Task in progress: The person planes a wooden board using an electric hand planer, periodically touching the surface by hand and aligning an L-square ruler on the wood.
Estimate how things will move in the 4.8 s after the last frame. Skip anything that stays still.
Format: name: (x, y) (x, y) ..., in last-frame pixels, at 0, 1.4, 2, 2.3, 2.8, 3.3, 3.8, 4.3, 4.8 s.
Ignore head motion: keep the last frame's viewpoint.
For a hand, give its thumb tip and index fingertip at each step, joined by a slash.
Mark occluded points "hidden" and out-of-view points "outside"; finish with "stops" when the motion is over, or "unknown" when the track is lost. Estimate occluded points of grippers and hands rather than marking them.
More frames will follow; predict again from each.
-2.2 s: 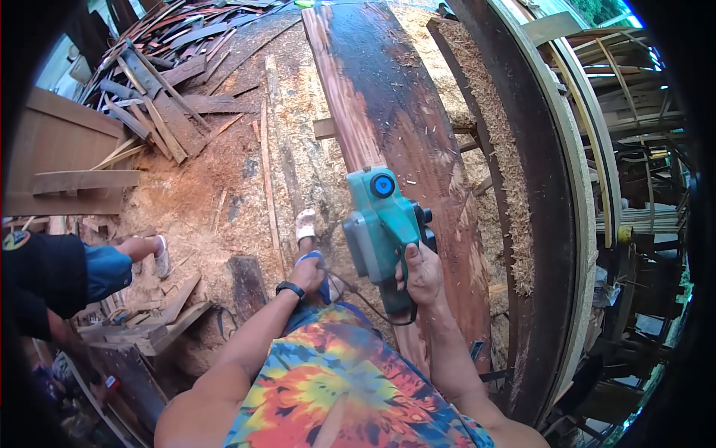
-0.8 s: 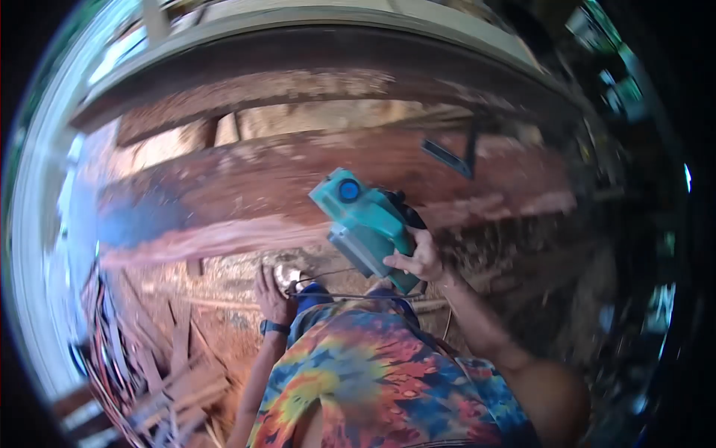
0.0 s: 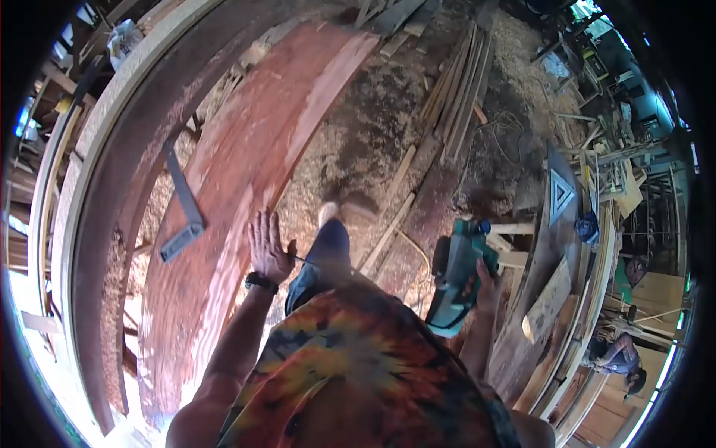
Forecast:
teal electric hand planer: (461, 276) outside (373, 18) (360, 41) (360, 82) (363, 94) stops
black power cord: (319, 265) hidden (387, 24) (378, 25) (382, 42) (377, 51) stops
left hand: (293, 240)/(274, 212) (374, 49)/(356, 36) (371, 34)/(357, 32) (365, 36)/(362, 39) (368, 44)/(377, 49) stops
right hand: (480, 259)/(477, 264) outside (363, 16)/(365, 17) (357, 47)/(356, 47) (356, 89)/(349, 91) (361, 103)/(356, 106) stops

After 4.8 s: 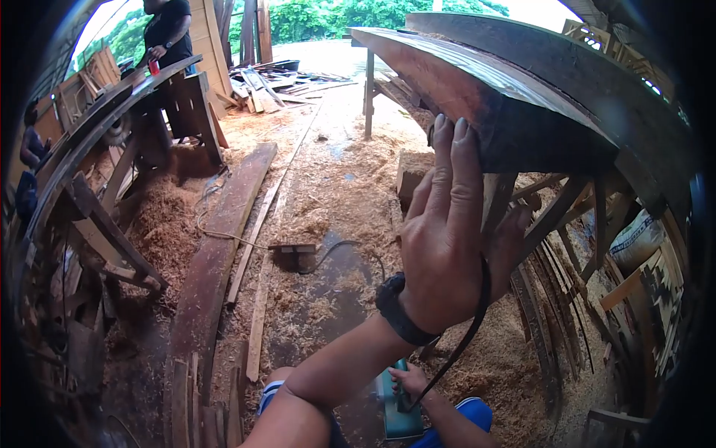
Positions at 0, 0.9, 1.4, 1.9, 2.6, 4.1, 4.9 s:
teal electric hand planer: (398, 401) (366, 386) outside outside outside (352, 19) (352, 11)
black power cord: (478, 319) (207, 275) hidden (117, 138) (263, 118) (308, 66) (309, 74)
left hand: (509, 211)/(457, 127) (228, 219)/(233, 209) unknown
right hand: (389, 369)/(393, 368) (365, 358)/(365, 372) outside outside outside (351, 9)/(352, 16) (359, 1)/(359, 12)

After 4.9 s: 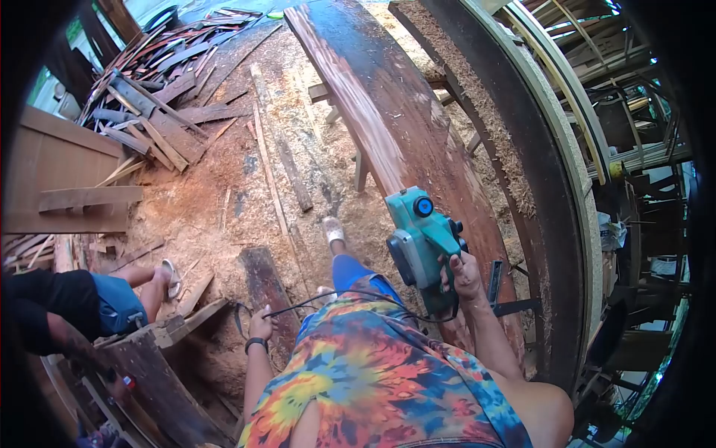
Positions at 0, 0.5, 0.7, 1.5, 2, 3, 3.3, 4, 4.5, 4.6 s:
teal electric hand planer: (425, 249) (351, 89) (326, 43) (321, 29) (439, 231) outside outside outside outside outside
black power cord: (341, 293) (310, 225) (291, 189) (289, 181) (367, 311) (435, 410) (430, 427) hidden hidden hidden
left hand: (267, 306)/(273, 317) (251, 274)/(259, 284) (248, 249)/(257, 262) (219, 241)/(225, 252) (241, 236)/(240, 243) (464, 392)/(470, 390) (458, 411)/(477, 414) (495, 425)/(508, 418) (499, 319)/(499, 302) (495, 318)/(501, 301)
right hand: (455, 257)/(441, 262) (361, 69)/(361, 92) (325, 24)/(328, 44) (314, 31)/(319, 29) (431, 240)/(443, 235) outside outside outside outside outside

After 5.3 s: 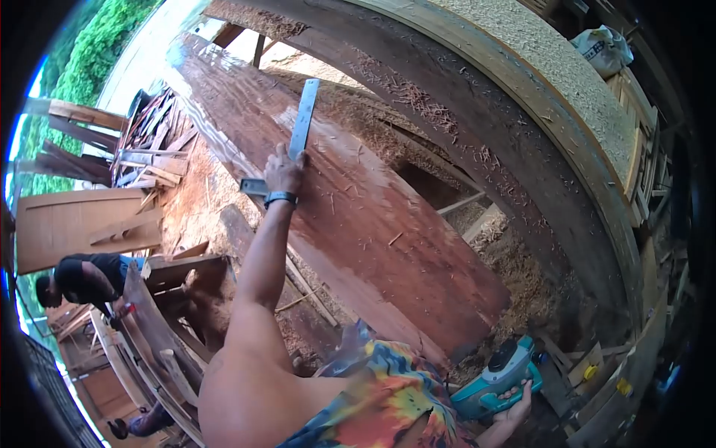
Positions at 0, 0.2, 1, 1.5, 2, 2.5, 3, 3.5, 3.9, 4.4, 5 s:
teal electric hand planer: (500, 381) (500, 378) (489, 342) (470, 343) (471, 338) (468, 339) (471, 341) (497, 397) (503, 384) (512, 323) (412, 218)
metal L-square ruler: (293, 151) (297, 171) (345, 235) hidden hidden hidden hidden (336, 230) stops
black power cord: hidden hidden (434, 284) (434, 284) (434, 284) (434, 284) (434, 284) (452, 330) (478, 408) (442, 362) (440, 313)
left hand: (303, 152)/(281, 146) (313, 173)/(294, 171) (384, 248)/(360, 230) (374, 244)/(360, 227) (368, 246)/(356, 230) (368, 249)/(353, 231) (373, 252)/(373, 237) (417, 287)/(405, 272) (452, 419)/(465, 401) (337, 356)/(326, 351) (348, 280)/(330, 272)
right hand: (533, 379)/(524, 379) (534, 375)/(525, 375) (494, 333)/(492, 334) (482, 333)/(476, 336) (479, 331)/(474, 332) (476, 331)/(471, 332) (482, 334)/(479, 334) (523, 394)/(515, 385) (540, 383)/(526, 367) (528, 332)/(520, 327) (404, 189)/(416, 205)

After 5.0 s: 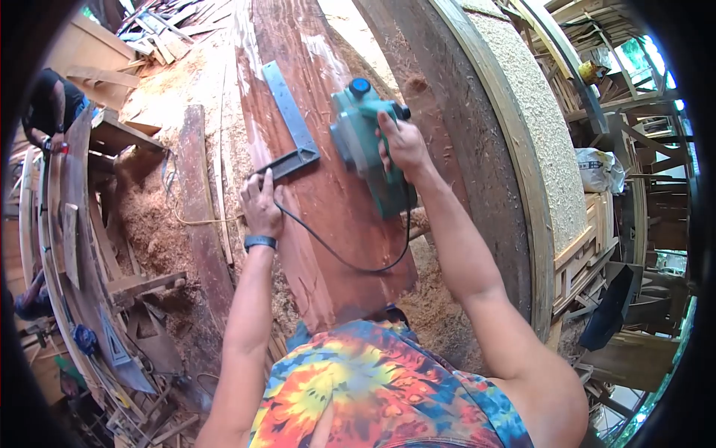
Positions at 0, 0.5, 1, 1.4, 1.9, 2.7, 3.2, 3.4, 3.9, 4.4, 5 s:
teal electric hand planer: (373, 143) (333, 50) (392, 220) (374, 170) (317, 30) (394, 232) (332, 69) (320, 37) (348, 109) (385, 190) (315, 30)
black power cord: (347, 262) (354, 188) (336, 237) (338, 248) (343, 143) (330, 275) (360, 212) (343, 167) (327, 236) (342, 249) (327, 141)
left hand: (279, 187)/(268, 172) (280, 187)/(269, 169) (283, 188)/(262, 173) (284, 188)/(263, 172) (285, 188)/(271, 169) (275, 198)/(261, 184) (278, 199)/(264, 184) (279, 199)/(269, 181) (271, 199)/(257, 183) (276, 197)/(263, 183) (278, 199)/(264, 181)
right hand: (381, 113)/(380, 139) (327, 8)/(332, 29) (408, 227)/(403, 242) (384, 158)/(385, 182) outside/(316, 10) (411, 244)/(405, 256) (331, 30)/(335, 51) outside/(320, 17) (359, 77)/(361, 101) (401, 189)/(399, 209) outside/(315, 9)

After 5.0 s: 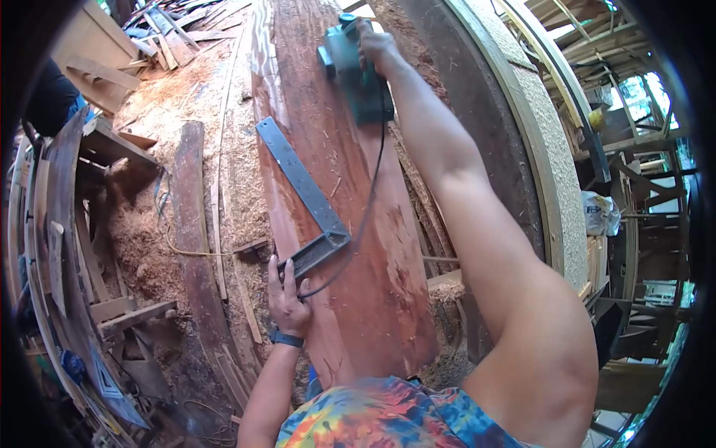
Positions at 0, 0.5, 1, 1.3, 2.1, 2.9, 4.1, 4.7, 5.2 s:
teal electric hand planer: (355, 71) (381, 148) (440, 373) (436, 355) (371, 153) (347, 39) outside outside outside
black power cord: (364, 218) (321, 231) (334, 386) (350, 394) (283, 267) (295, 119) (278, 53) (280, 41) (302, 10)
left hand: (304, 280)/(289, 260) (283, 297)/(280, 279) (270, 347)/(266, 349) (264, 352)/(256, 344) (194, 252)/(193, 239) (250, 78)/(249, 53) (227, 39)/(223, 30) (259, 13)/(249, 8) (255, 20)/(250, 8)
right hand: (357, 20)/(357, 44) (395, 94)/(391, 122) (457, 388)/(446, 385) (456, 366)/(445, 366) (404, 116)/(397, 148) (369, 24)/(368, 50) outside/(335, 0) outside/(336, 0) outside

